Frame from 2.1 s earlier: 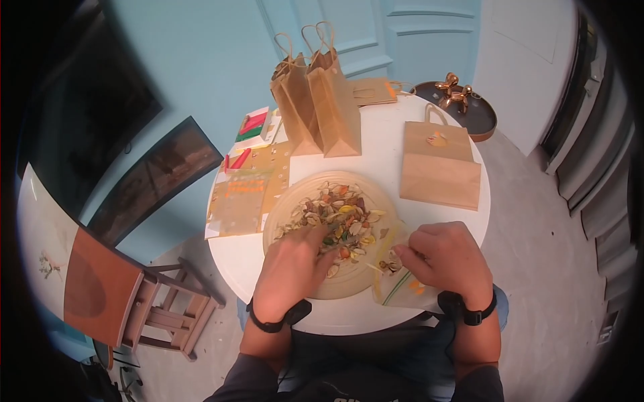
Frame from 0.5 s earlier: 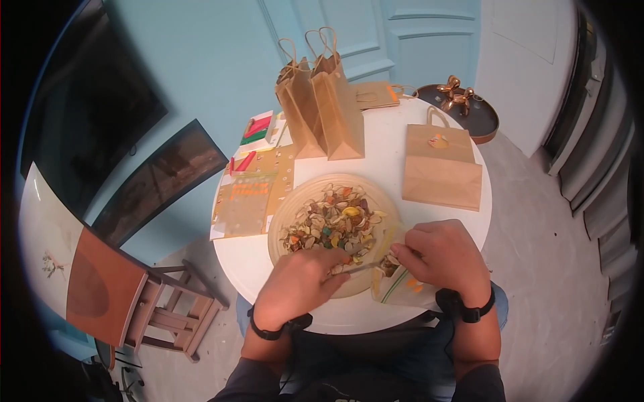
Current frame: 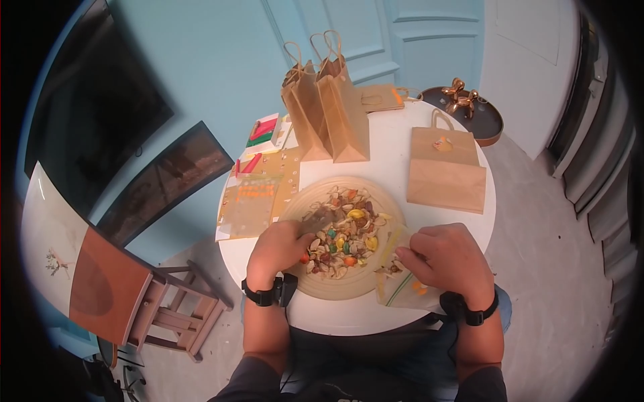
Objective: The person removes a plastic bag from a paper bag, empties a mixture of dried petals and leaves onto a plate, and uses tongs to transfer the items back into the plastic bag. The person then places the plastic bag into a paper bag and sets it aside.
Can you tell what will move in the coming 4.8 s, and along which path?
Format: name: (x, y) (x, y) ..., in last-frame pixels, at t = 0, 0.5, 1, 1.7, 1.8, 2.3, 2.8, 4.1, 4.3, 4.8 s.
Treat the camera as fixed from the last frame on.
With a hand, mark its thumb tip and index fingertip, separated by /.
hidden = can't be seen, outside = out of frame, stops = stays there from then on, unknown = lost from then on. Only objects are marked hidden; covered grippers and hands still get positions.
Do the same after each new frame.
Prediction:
metal tongs: (314, 223) (322, 232) (319, 232) (368, 264) (347, 244) (337, 234) (330, 232) (311, 219) (316, 227) (323, 236)
left hand: (312, 237)/(301, 240) (320, 248)/(313, 241) (313, 244)/(309, 242) (357, 273)/(355, 252) (351, 257)/(346, 237) (335, 247)/(326, 243) (324, 249)/(319, 242) (308, 232)/(297, 230) (316, 236)/(307, 236) (318, 248)/(312, 245)

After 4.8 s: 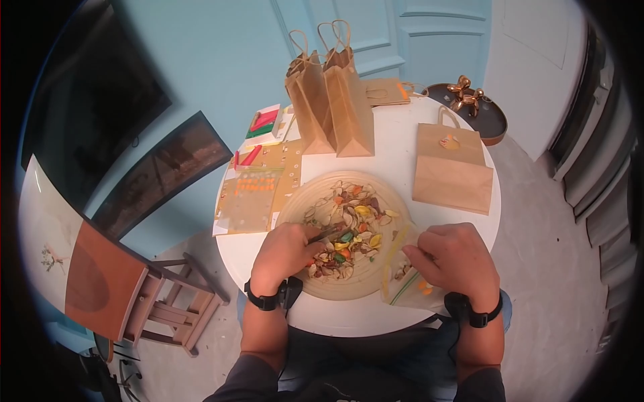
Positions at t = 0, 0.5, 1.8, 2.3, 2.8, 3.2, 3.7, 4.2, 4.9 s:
metal tongs: (326, 233) (324, 230) (298, 235) (317, 255) (322, 241) (322, 238) (344, 239) (349, 210) (344, 230)
left hand: (320, 246)/(314, 243) (314, 243)/(312, 239) (295, 253)/(289, 238) (309, 266)/(301, 258) (315, 255)/(309, 252) (314, 253)/(312, 248) (347, 253)/(342, 234) (345, 217)/(340, 207) (333, 241)/(334, 229)

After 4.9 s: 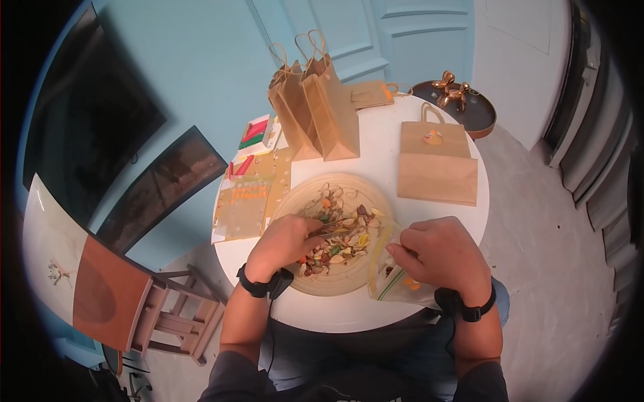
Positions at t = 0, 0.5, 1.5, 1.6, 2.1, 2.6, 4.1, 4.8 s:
metal tongs: (330, 229) (318, 233) (309, 233) (317, 243) (314, 243) (309, 240) (316, 231) (343, 268)
left hand: (321, 241)/(321, 229) (308, 245)/(309, 230) (302, 245)/(294, 242) (307, 253)/(300, 247) (305, 255)/(303, 243) (299, 250)/(299, 239) (312, 243)/(308, 241) (332, 281)/(331, 260)

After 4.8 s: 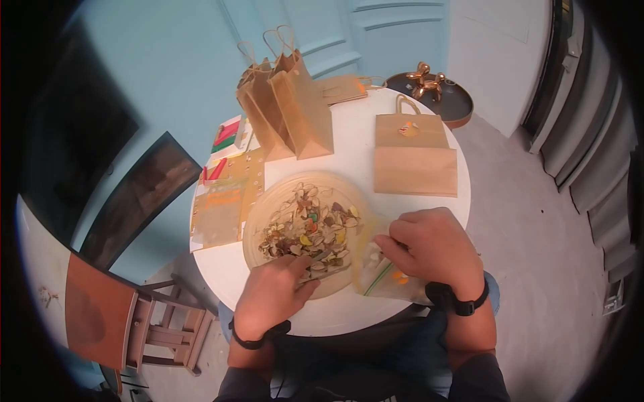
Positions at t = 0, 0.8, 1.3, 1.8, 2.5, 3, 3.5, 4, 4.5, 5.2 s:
metal tongs: (322, 271) (292, 245) (295, 250) (289, 243) (329, 228) (296, 220) (299, 229) (281, 248) (268, 271) (259, 262)
dried petals and leaves: (309, 230) (306, 234) (306, 236) (307, 235) (320, 237) (309, 242) (310, 248) (305, 238) stops
left hand: (312, 285)/(309, 264) (282, 257)/(279, 252) (289, 261)/(286, 256) (282, 259)/(279, 249) (325, 237)/(315, 228) (288, 223)/(276, 221) (290, 243)/(286, 231) (281, 262)/(276, 243) (264, 286)/(262, 266) (251, 276)/(248, 264)
right hand: (381, 240)/(403, 246) (371, 241)/(396, 246) (367, 241)/(392, 246) (368, 241)/(390, 246) (385, 239)/(407, 245) (391, 241)/(411, 247) (389, 241)/(411, 247) (383, 243)/(406, 249) stops

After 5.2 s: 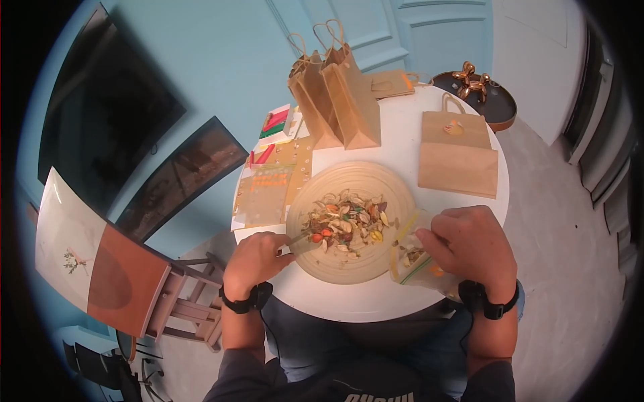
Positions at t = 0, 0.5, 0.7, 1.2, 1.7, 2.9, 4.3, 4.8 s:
metal tongs: (300, 243) (307, 238) (365, 249) (308, 238) (313, 235) (350, 235) (354, 233) (343, 239)
clear plastic zip bag: (422, 256) (419, 257) (417, 258) (413, 254) (405, 253) (418, 256) stops
left hand: (291, 256)/(289, 244) (298, 254)/(296, 240) (349, 263)/(350, 244) (297, 250)/(293, 234) (303, 250)/(304, 237) (345, 252)/(341, 235) (341, 247)/(338, 240) (331, 252)/(328, 244)
right hand: (423, 234)/(446, 243) (416, 234)/(438, 241) (410, 233)/(433, 240) (412, 231)/(435, 238) (400, 228)/(423, 235) (415, 232)/(437, 241) stops

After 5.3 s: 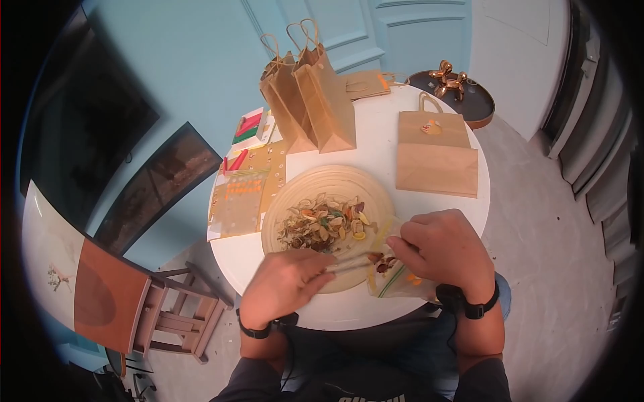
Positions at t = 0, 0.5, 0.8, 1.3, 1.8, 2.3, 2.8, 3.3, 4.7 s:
metal tongs: (346, 263) (337, 239) (330, 238) (351, 249) (297, 226) (297, 224) (308, 229) (301, 226) (310, 220)
clear plastic zip bag: (401, 266) (402, 266) (402, 266) (402, 266) (426, 238) (409, 242) (401, 242) (395, 244) (392, 245)
left hand: (330, 277)/(330, 262) (327, 257)/(324, 241) (321, 253)/(318, 243) (340, 270)/(338, 247) (291, 246)/(281, 229) (291, 238)/(284, 237) (302, 242)/(298, 239) (294, 243)/(290, 237) (301, 234)/(296, 231)
right hand: (394, 241)/(413, 248) (399, 241)/(418, 248) (399, 241)/(418, 248) (399, 241)/(417, 246) (448, 215)/(469, 232) (429, 216)/(448, 231) (417, 221)/(436, 235) (402, 223)/(424, 236) (398, 222)/(421, 234)

